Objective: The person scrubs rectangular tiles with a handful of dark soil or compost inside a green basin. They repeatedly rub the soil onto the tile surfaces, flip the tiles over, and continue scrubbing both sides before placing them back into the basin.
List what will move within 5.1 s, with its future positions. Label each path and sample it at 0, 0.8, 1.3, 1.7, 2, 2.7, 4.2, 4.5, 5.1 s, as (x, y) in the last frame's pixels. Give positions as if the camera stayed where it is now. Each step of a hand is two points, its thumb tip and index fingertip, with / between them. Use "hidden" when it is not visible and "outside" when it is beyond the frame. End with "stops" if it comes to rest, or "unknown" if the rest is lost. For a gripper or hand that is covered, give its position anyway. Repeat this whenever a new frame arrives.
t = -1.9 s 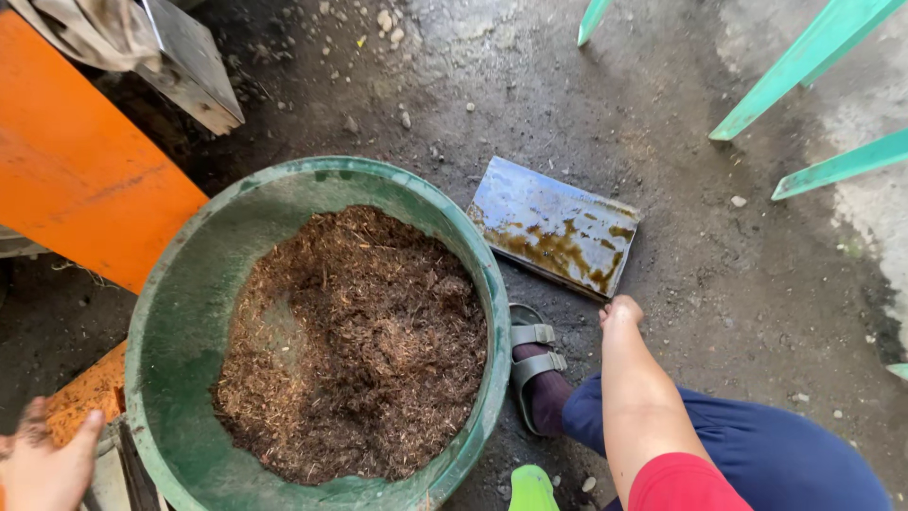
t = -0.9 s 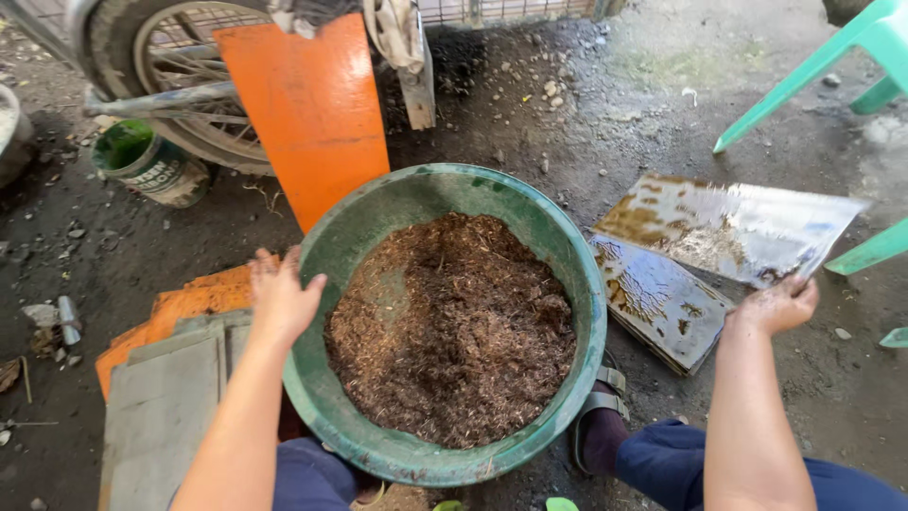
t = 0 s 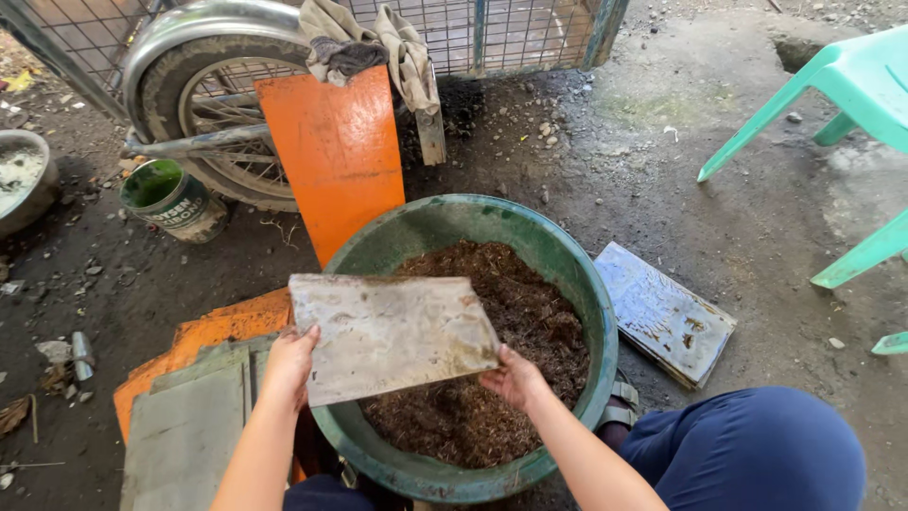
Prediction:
stained gray rectangular tile: (393, 335) (332, 352) (355, 348) (446, 376) (448, 386) (452, 390) (455, 372) (454, 366) (442, 370)
handful of dark soil: hidden hidden (486, 412) (481, 338) (441, 372) (426, 360) (420, 321) (418, 353) (414, 377)
left hand: (317, 325)/(315, 321) (278, 338)/(277, 337) (304, 340)/(299, 336) (397, 364)/(398, 362) (387, 374)/(394, 377) (404, 385)/(400, 385) (407, 360)/(413, 369) (400, 356)/(397, 341) (362, 356)/(389, 348)
right hand: (499, 346)/(489, 349) (470, 471)/(451, 418) (485, 422)/(479, 399) (472, 362)/(481, 317) (429, 388)/(436, 371) (423, 370)/(425, 358) (416, 329)/(419, 308) (415, 364)/(417, 340) (410, 396)/(417, 376)

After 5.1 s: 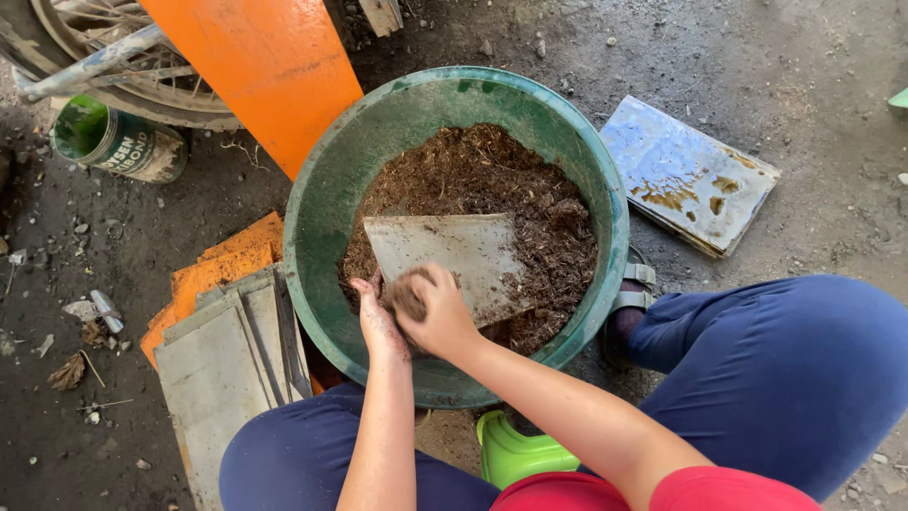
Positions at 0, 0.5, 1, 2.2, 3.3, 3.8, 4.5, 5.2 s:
stained gray rectangular tile: (445, 274) (442, 278) (438, 294) (342, 301) (412, 289) (457, 302) (454, 308) (450, 288)
handful of dark soil: (406, 295) (433, 332) (450, 310) hidden (511, 242) (445, 263) (465, 246) (410, 284)
left hand: (349, 281)/(381, 264) (373, 275)/(390, 276) (386, 303)/(386, 300) (245, 339)/(255, 335) (363, 299)/(369, 298) (397, 303)/(394, 294) (399, 301)/(394, 296) (374, 282)/(382, 279)
right hand: (406, 315)/(410, 294) (435, 345)/(431, 323) (451, 317)/(461, 299) (485, 221)/(496, 198) (504, 265)/(506, 231) (456, 257)/(459, 243) (457, 236)/(463, 225) (430, 305)/(425, 281)

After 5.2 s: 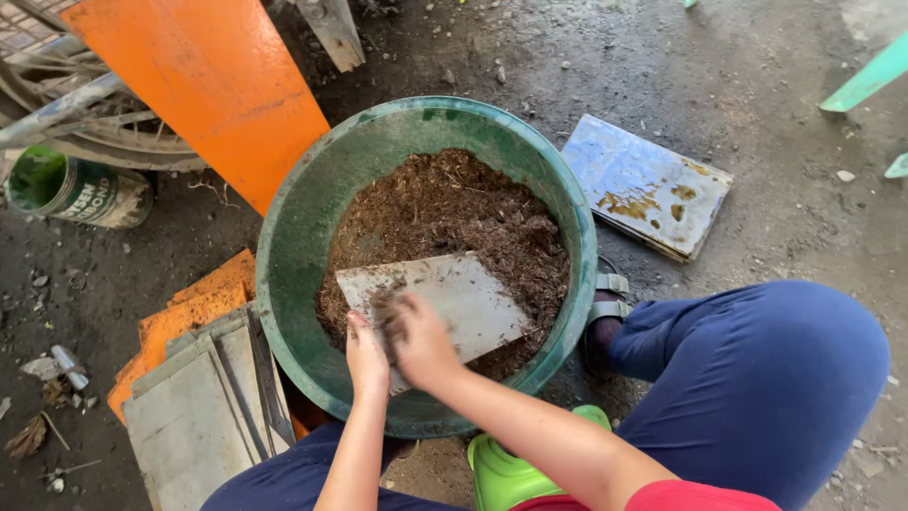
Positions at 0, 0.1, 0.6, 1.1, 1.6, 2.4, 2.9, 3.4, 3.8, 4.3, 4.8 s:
stained gray rectangular tile: (430, 312) (430, 311) (427, 318) (429, 331) (415, 340) (365, 305) (258, 319) (242, 330) (245, 323) (376, 295) (398, 292)
handful of dark soil: (389, 312) (381, 323) (405, 317) (487, 275) (445, 249) (384, 309) hidden hidden hidden (505, 333) (492, 274)
left hand: (352, 313)/(361, 309) (346, 315)/(362, 311) (342, 319)/(350, 317) (361, 332)/(357, 327) (356, 348)/(338, 329) (304, 331)/(284, 314) (183, 377)/(150, 359) (193, 394)/(161, 395) (204, 385)/(171, 377) (313, 306)/(299, 292) (355, 286)/(346, 273)
right hand: (410, 332)/(404, 308) (402, 349)/(394, 322) (407, 320)/(413, 297) (481, 274)/(483, 266) (434, 253)/(435, 237) (382, 319)/(384, 294) (457, 291)/(465, 278) (381, 373)/(365, 341) (451, 402)/(440, 382) (484, 312)/(495, 290) (484, 261)/(480, 253)

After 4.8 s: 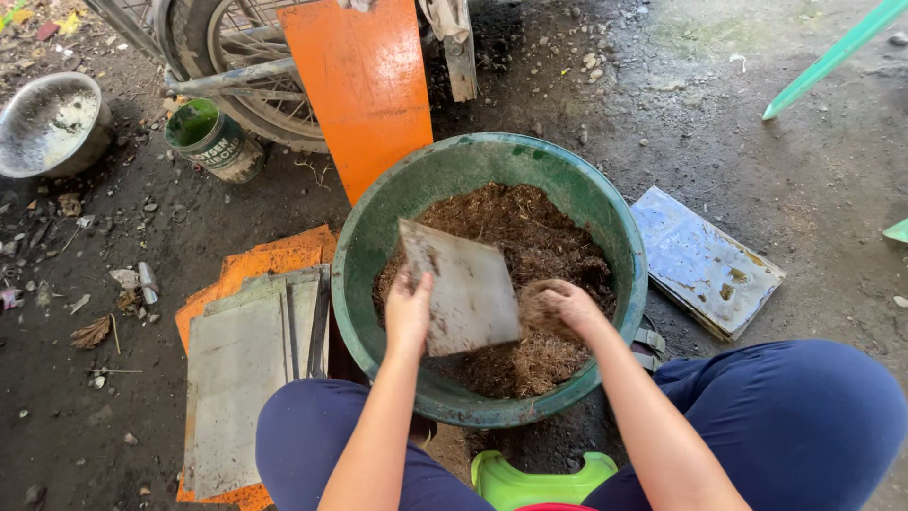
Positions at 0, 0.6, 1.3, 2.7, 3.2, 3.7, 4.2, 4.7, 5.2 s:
stained gray rectangular tile: (460, 291) (467, 300) (466, 295) (478, 315) (491, 317) (498, 317) (492, 319) (455, 318) (454, 315)
handful of dark soil: (541, 305) (427, 264) (478, 307) (523, 258) (516, 259) (537, 263) (563, 261) (486, 256) (500, 297)
left hand: (428, 274)/(420, 264) (402, 279)/(431, 275) (434, 273)/(421, 249) (451, 301)/(439, 285) (465, 313)/(451, 296) (470, 321)/(461, 303) (444, 348)/(434, 332) (421, 328)/(412, 323) (408, 310)/(406, 313)
right hand: (537, 291)/(534, 284) (432, 283)/(434, 275) (474, 348)/(469, 307) (518, 248)/(517, 248) (516, 247)/(510, 256) (535, 249)/(528, 261) (566, 244)/(556, 253) (499, 239)/(484, 247) (492, 286)/(491, 280)

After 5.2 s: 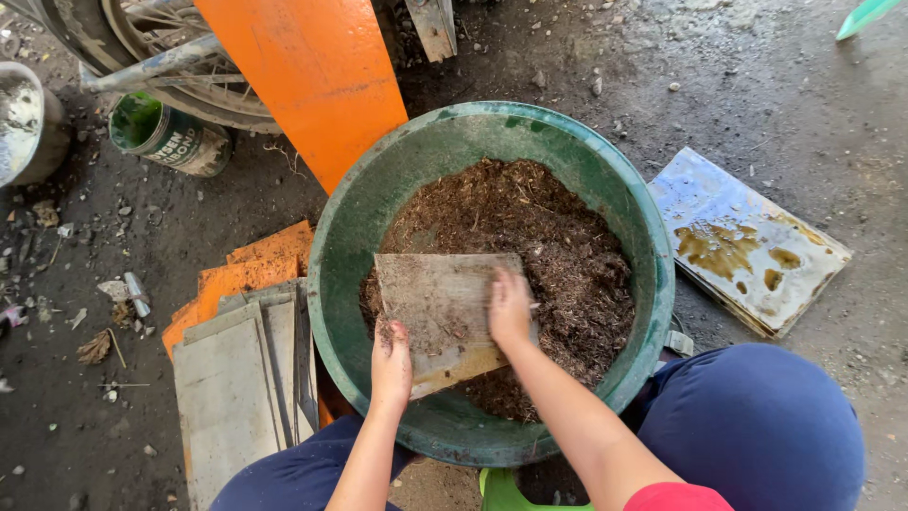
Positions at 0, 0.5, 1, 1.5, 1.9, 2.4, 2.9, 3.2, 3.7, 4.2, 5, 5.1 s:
stained gray rectangular tile: (451, 318) (448, 319) (470, 290) (475, 290) (478, 285) (472, 267) (470, 294) (465, 304) (445, 301) (455, 300) (455, 313) (443, 318)
handful of dark soil: (504, 288) (468, 255) hidden hidden hidden (475, 294) (434, 227) (427, 244) (497, 302) (518, 323) (475, 288) (474, 276)
left hand: (397, 322)/(398, 317) (413, 329)/(399, 316) (421, 277)/(426, 278) (429, 281)/(442, 279) (423, 279)/(435, 278) (419, 268)/(434, 272) (416, 287)/(419, 274) (390, 295)/(402, 292) (386, 296)/(392, 294) (396, 296)/(407, 298) (431, 328)/(426, 314) (418, 337)/(413, 321)
right hand: (494, 278)/(493, 268) (463, 266)/(463, 250) (538, 350)/(549, 343) (500, 400)/(489, 368) (531, 401)/(512, 379) (465, 311)/(483, 278) (432, 229)/(437, 217) (423, 252)/(430, 242) (482, 303)/(495, 294) (507, 330)/(512, 314) (465, 298)/(464, 278) (466, 287)/(465, 266)

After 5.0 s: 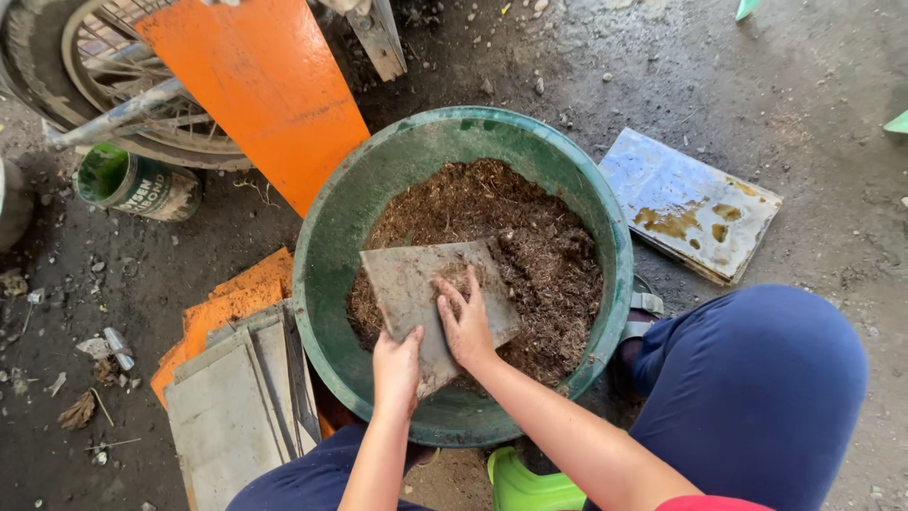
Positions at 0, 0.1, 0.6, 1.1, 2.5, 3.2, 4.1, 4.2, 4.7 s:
stained gray rectangular tile: (437, 309) (427, 314) (381, 328) (342, 337) (313, 303) (468, 312) (410, 340) (401, 339) (384, 335)
handful of dark soil: (453, 284) (450, 272) (497, 233) (487, 277) (479, 361) (453, 309) (500, 221) (478, 221) (493, 230)
left hand: (417, 326)/(410, 315) (405, 335)/(398, 323) (343, 372)/(327, 350) (302, 387)/(276, 362) (301, 353)/(270, 335) (437, 323)/(428, 315) (387, 395)/(373, 369) (386, 395)/(372, 373) (367, 417)/(323, 382)
right hand: (445, 294)/(442, 277) (444, 283)/(440, 265) (477, 231)/(478, 235) (467, 268)/(478, 274) (491, 379)/(473, 350) (449, 310)/(460, 284) (480, 226)/(492, 212) (461, 230)/(473, 210) (477, 226)/(488, 215)

